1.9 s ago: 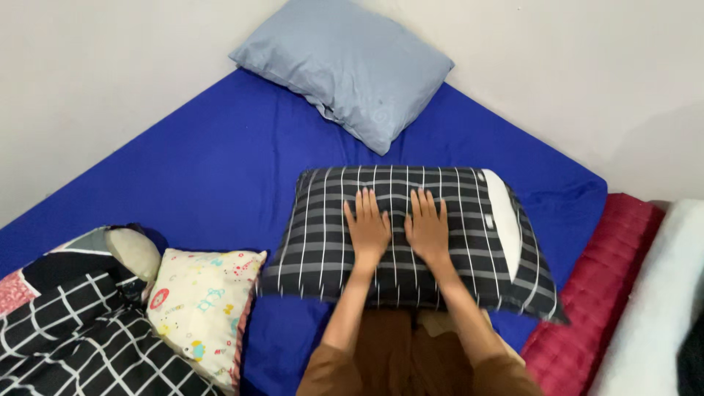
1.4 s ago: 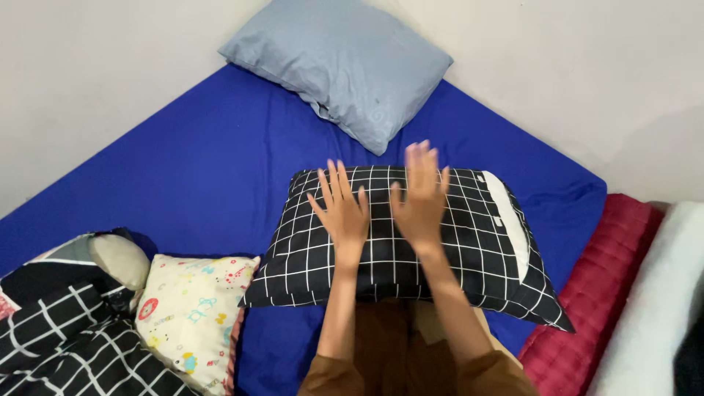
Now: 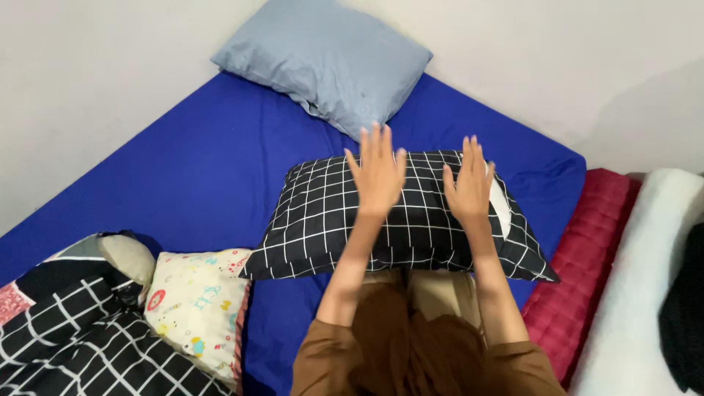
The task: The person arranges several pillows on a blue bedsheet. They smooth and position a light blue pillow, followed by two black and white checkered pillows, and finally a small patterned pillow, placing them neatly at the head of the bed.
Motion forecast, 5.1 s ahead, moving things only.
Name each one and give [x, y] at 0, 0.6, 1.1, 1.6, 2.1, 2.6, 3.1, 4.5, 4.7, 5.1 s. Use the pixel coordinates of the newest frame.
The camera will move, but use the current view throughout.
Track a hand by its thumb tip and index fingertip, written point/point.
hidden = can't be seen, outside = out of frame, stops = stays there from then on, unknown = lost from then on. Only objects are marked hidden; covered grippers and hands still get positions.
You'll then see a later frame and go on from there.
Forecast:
black pillow with thin white grid: [398, 215] [389, 228] [389, 218] [412, 255] [425, 265] [421, 249] [423, 258] [418, 257] [433, 256] [422, 263]
left hand: [400, 153]/[384, 129] [350, 204]/[353, 200] [357, 192]/[346, 179] [395, 166]/[383, 169] [418, 226]/[388, 240] [414, 212]/[402, 189] [383, 250]/[369, 220] [404, 248]/[386, 210] [425, 256]/[406, 215] [475, 260]/[460, 219]
right hand: [449, 167]/[469, 141] [412, 201]/[408, 199] [406, 183]/[409, 185] [457, 290]/[446, 283] [485, 215]/[499, 219] [464, 215]/[473, 182] [422, 245]/[429, 204] [442, 255]/[451, 221] [477, 255]/[493, 215] [489, 240]/[497, 211]

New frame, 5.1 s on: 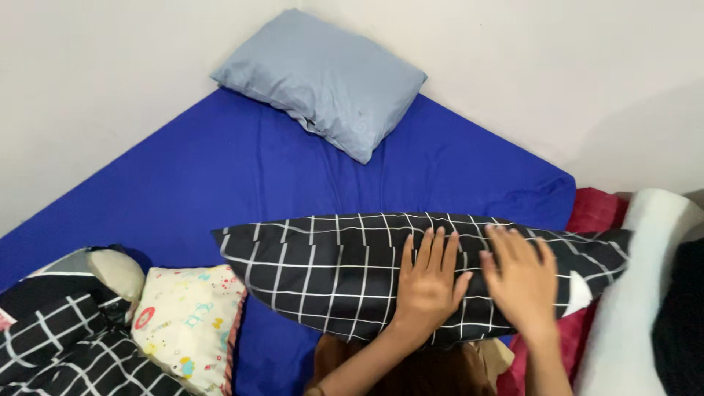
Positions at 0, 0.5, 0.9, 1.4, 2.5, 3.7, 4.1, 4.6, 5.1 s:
black pillow with thin white grid: [418, 275] [423, 272] [424, 272] [404, 266] [425, 271] [409, 249] [414, 239] [438, 255] [470, 276]
left hand: [470, 271]/[455, 231] [467, 267]/[446, 229] [445, 257]/[420, 221] [348, 247]/[326, 222] [374, 232]/[362, 205] [368, 216]/[366, 207] [365, 191]/[371, 197] [434, 230]/[429, 235] [467, 279]/[445, 289]
right hand: [483, 252]/[491, 223] [486, 256]/[496, 224] [461, 252]/[469, 220] [406, 262]/[411, 228] [437, 230]/[443, 203] [436, 219]/[439, 214] [490, 214]/[485, 215] [481, 245]/[487, 232] [511, 234]/[516, 241]

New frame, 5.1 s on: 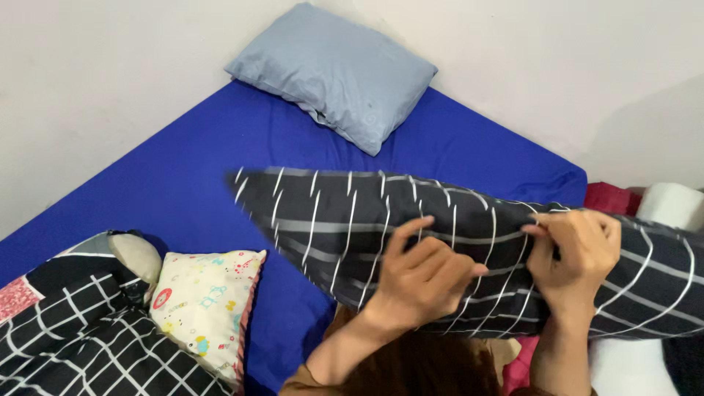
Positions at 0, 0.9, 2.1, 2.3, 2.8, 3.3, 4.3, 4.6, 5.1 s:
black pillow with thin white grid: [484, 262] [446, 246] [483, 244] [499, 239] [511, 249] [567, 202] [559, 18] [516, 80] [353, 243]
left hand: [483, 263]/[460, 273] [369, 221]/[357, 191] [449, 231]/[441, 191] [457, 231]/[450, 192] [440, 240]/[438, 210] [528, 156]/[534, 154] [439, 133]/[433, 139] [405, 170]/[401, 174] [404, 186]/[403, 182]
right hand: [526, 221]/[531, 228] [451, 222]/[475, 179] [489, 227]/[504, 198] [524, 229]/[545, 200] [513, 238]/[523, 219] [643, 222]/[633, 222] [527, 177]/[527, 168] [489, 208]/[487, 194] [462, 194]/[464, 179]

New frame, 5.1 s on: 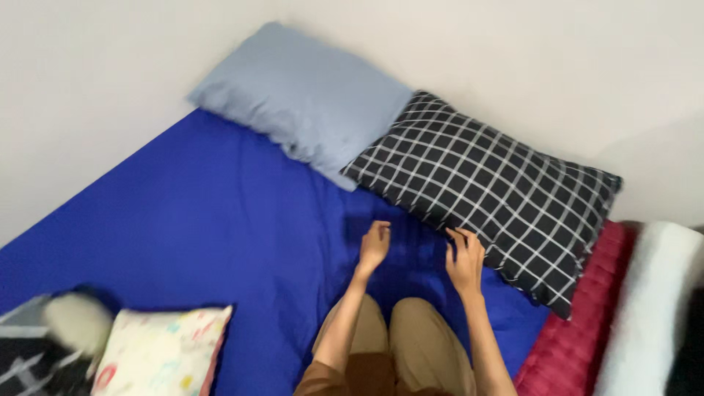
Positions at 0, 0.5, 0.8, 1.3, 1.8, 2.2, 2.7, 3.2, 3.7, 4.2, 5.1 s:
black pillow with bold white grid: [28, 369] [28, 369] [28, 369] outside outside [315, 326] [394, 339] [384, 356] [375, 372] [411, 357] [414, 347]
left hand: [387, 229]/[386, 224] [269, 314]/[253, 298] outside/[157, 395] outside [215, 388]/[217, 390] [415, 359]/[416, 352] outside/[452, 395] [343, 311]/[303, 306] [369, 320]/[339, 303] [406, 376]/[393, 334] [387, 324]/[380, 294]
right hand: [449, 245]/[451, 229] [311, 296]/[298, 277] [229, 363]/[205, 350] outside [268, 283]/[250, 302] [432, 279]/[425, 267] [507, 284]/[509, 288] [355, 268]/[327, 256] [435, 243]/[424, 238] unknown

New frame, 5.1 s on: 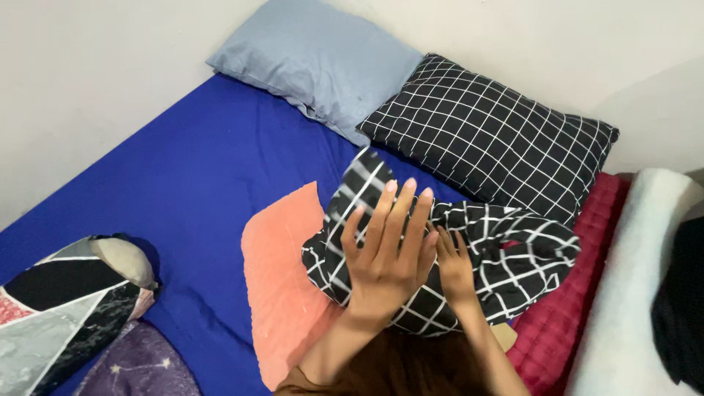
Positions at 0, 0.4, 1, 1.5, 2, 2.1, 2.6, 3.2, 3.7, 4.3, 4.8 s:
black pillow with bold white grid: [440, 259] [431, 265] [443, 277] [440, 270] [445, 269] [444, 268] [443, 268] [454, 271] [435, 292] [426, 289] [425, 288]
left hand: [419, 227]/[413, 199] [370, 246]/[362, 237] [408, 239]/[394, 219] [383, 240]/[369, 211] [432, 246]/[420, 214] [436, 251]/[425, 220] [406, 237]/[395, 225] [401, 277]/[378, 273] [420, 210]/[406, 174] [413, 259]/[408, 225] [405, 235]/[397, 207]
right hand: [438, 255]/[429, 227] [435, 266]/[427, 230] [432, 287]/[426, 252] [408, 264]/[411, 229] [464, 248]/[480, 220] [468, 247]/[485, 219] [424, 254]/[429, 226] [575, 261]/[567, 257] [489, 200]/[499, 162] [435, 264]/[444, 232] [475, 243]/[489, 219]

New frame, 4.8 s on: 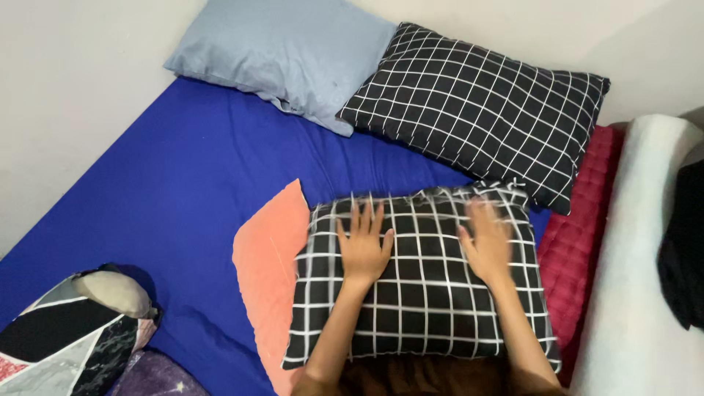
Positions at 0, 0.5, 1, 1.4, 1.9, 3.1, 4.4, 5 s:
black pillow with bold white grid: [418, 277] [416, 266] [419, 269] [443, 231] [411, 254] [424, 274] [407, 269] [406, 282]
left hand: [392, 226]/[380, 198] [407, 250]/[396, 222] [391, 303]/[416, 275] [395, 217]/[410, 203] [397, 225]/[384, 194] [392, 253]/[374, 221] [405, 221]/[395, 194] [346, 225]/[322, 212]
right hand: [464, 225]/[476, 198] [429, 250]/[427, 221] [451, 339]/[452, 287] [522, 223]/[525, 199] [414, 233]/[413, 202] [454, 245]/[465, 212] [412, 232]/[417, 200] [448, 237]/[464, 214]

